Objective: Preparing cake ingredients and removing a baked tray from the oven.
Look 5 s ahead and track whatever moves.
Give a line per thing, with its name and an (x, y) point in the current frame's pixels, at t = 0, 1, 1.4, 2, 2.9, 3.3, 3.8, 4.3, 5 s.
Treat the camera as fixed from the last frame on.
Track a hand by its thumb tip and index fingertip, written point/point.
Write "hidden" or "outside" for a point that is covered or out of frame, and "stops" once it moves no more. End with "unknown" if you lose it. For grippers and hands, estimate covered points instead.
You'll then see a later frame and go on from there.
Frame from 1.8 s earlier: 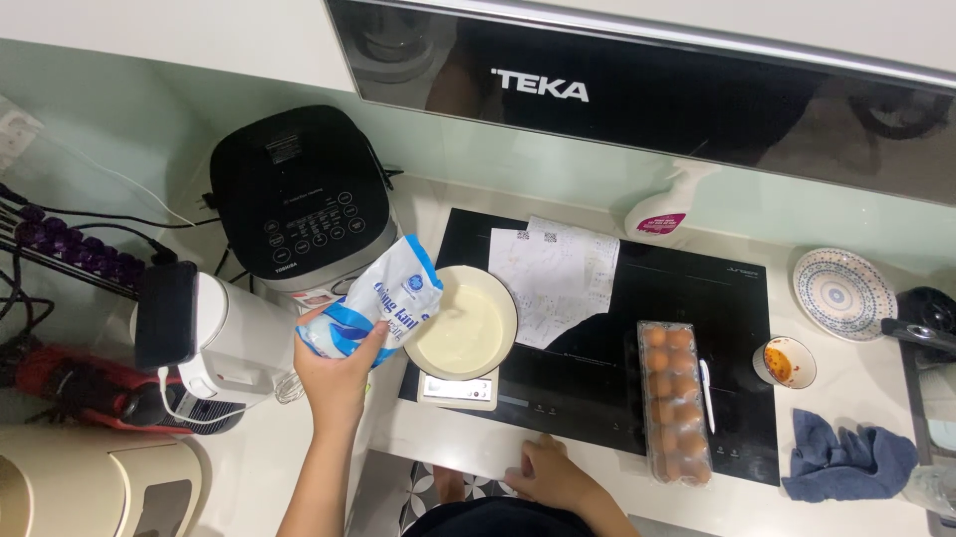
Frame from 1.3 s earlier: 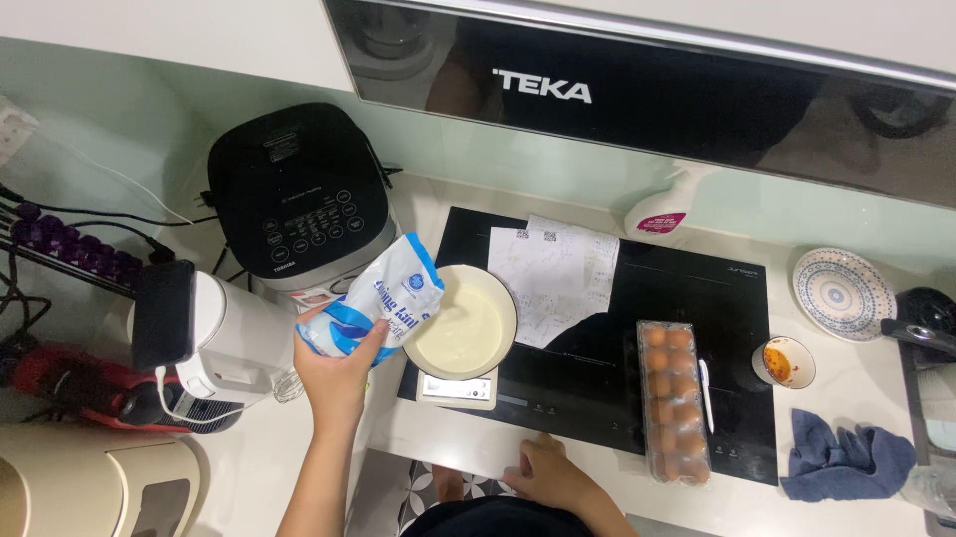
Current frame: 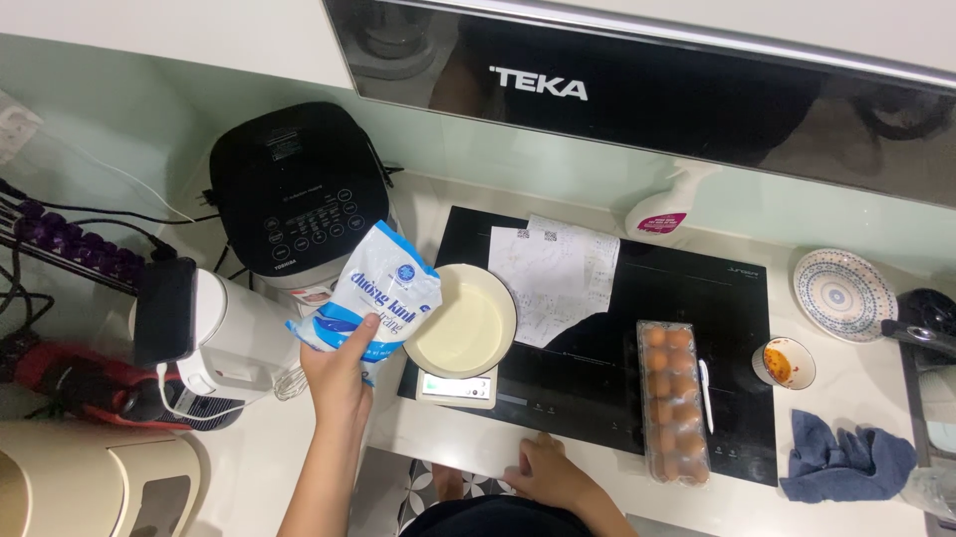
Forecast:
blue and white sugar bag: (372, 297) (378, 302) (378, 302) (366, 298) (367, 300) (376, 303) (378, 304) (397, 312) (557, 461)
left hand: (373, 319)/(352, 300) (384, 321)/(340, 306) (384, 321)/(342, 308) (368, 321)/(342, 301) (369, 323)/(349, 299) (375, 326)/(353, 303) (383, 324)/(346, 314) (393, 333)/(403, 315) (381, 399)/(376, 394)
right hand: (505, 480)/(530, 476) (504, 482)/(531, 476) (504, 481)/(530, 474) (504, 479)/(530, 475) (503, 481)/(530, 476) (504, 482)/(532, 476) (506, 480)/(533, 476) (515, 444)/(531, 443) (588, 478)/(594, 475)

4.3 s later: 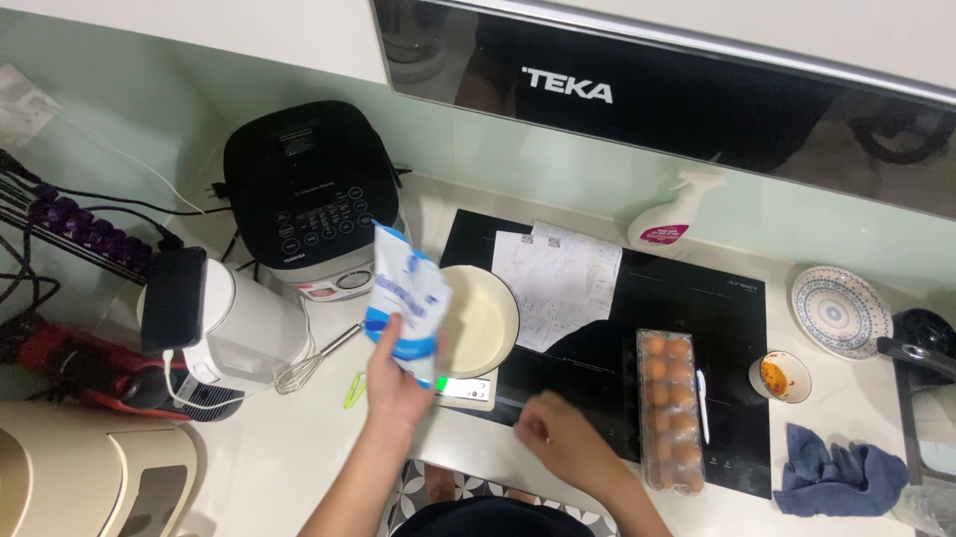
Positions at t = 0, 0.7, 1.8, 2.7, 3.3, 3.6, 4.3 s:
blue and white sugar bag: (405, 303) (555, 457) (573, 473) (562, 485) (506, 457) outside hidden
green bag clip: (354, 391) (364, 380) (580, 462) (586, 476) (500, 483) outside hidden
left hand: (400, 323)/(411, 307) (384, 389)/(379, 385) (552, 464)/(564, 433) (577, 489)/(577, 468) (507, 483)/(495, 467) outside unknown
right hand: (515, 437)/(531, 438) (585, 475)/(591, 472) (581, 474)/(584, 453) (585, 468)/(589, 459) (513, 454)/(505, 438) outside (264, 536)/(199, 526)

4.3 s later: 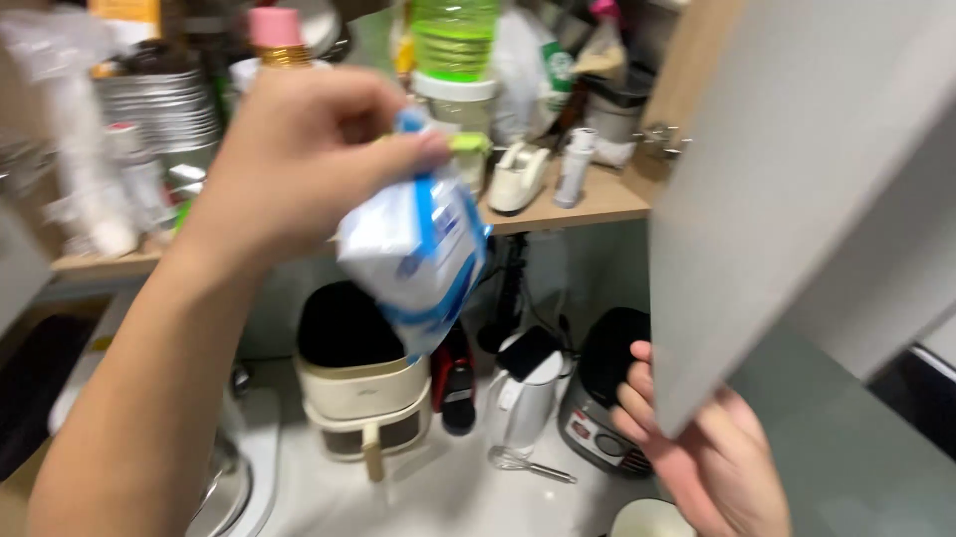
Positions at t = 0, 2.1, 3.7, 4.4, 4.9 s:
left hand: (432, 150)/(421, 146) outside outside outside unknown
right hand: (676, 363)/(643, 349) outside/(283, 536) outside outside outside

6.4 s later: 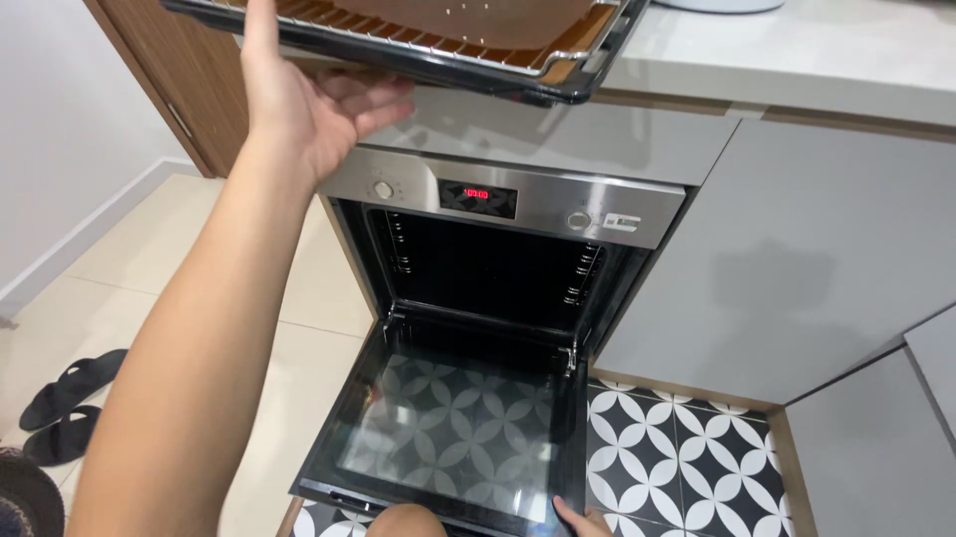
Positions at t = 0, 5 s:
glass oven door: (448, 425) (514, 16)
baking tray with wire rack and brown liner: (426, 33) (520, 29)
left hand: (280, 8)/(343, 45) (425, 208)/(411, 160)

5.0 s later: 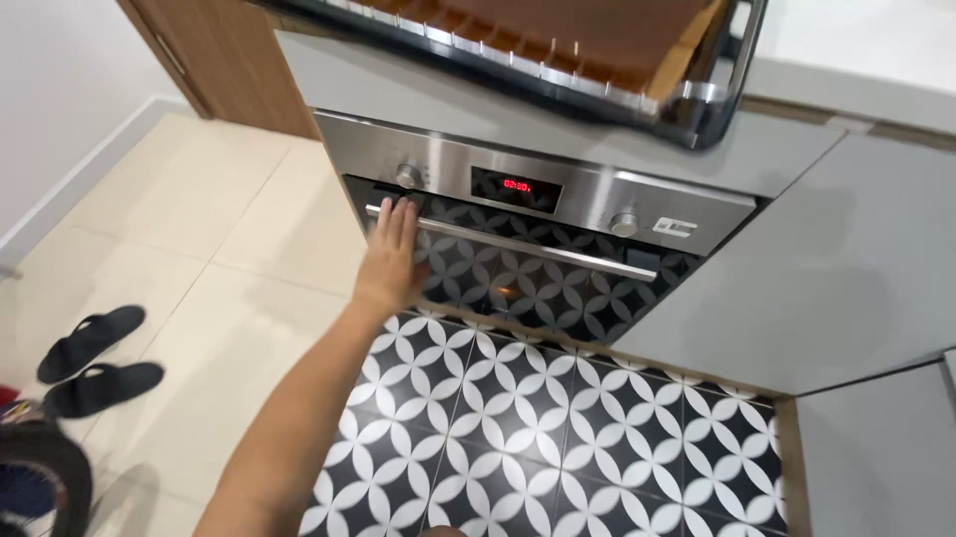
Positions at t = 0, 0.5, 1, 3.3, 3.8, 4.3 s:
left hand: (423, 260)/(405, 207) outside (183, 297)/(150, 289) unknown

